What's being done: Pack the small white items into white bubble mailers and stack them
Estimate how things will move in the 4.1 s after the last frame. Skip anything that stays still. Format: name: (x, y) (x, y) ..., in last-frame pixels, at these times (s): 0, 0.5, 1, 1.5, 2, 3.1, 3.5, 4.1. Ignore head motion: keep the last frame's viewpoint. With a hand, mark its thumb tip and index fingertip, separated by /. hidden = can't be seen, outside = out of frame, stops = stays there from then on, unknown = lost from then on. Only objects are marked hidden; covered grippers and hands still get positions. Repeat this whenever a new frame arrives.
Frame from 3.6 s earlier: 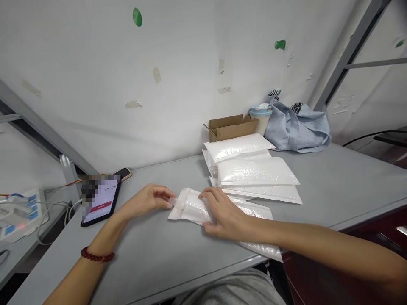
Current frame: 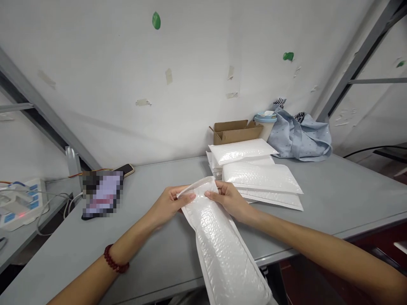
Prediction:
white bubble mailer: (221, 244) (229, 253) (230, 257) (260, 166) (263, 164) (260, 162) (263, 165) (253, 166)
stack of white bubble mailers: (259, 180) (259, 180) (259, 180) (259, 180) (259, 180) (259, 180) (259, 180) (245, 180)
left hand: (197, 195)/(201, 195) (196, 204)/(200, 199) (192, 203)/(198, 198) (232, 154)/(215, 163) (229, 155)/(225, 167) (189, 169)/(190, 178) (262, 186)/(260, 157) (255, 188)/(257, 164)
right hand: (205, 193)/(205, 193) (212, 192)/(208, 191) (217, 193)/(214, 194) (212, 201)/(205, 195) (206, 206)/(203, 201) (246, 180)/(259, 200) (267, 209)/(272, 221) (266, 175)/(263, 173)

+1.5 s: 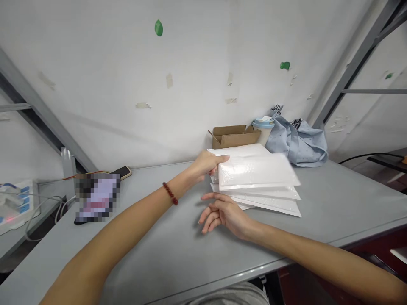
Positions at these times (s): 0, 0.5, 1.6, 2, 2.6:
stack of white bubble mailers: (259, 193) (259, 193) (259, 193) (259, 193) (242, 184)
left hand: (230, 158)/(212, 167) (227, 159)/(223, 172) (187, 173)/(188, 183) (259, 191)/(258, 162) (252, 193)/(255, 169)
right hand: (209, 207)/(202, 200) (203, 211)/(200, 206) (244, 186)/(257, 206) (265, 215)/(269, 228) (264, 180)/(261, 179)

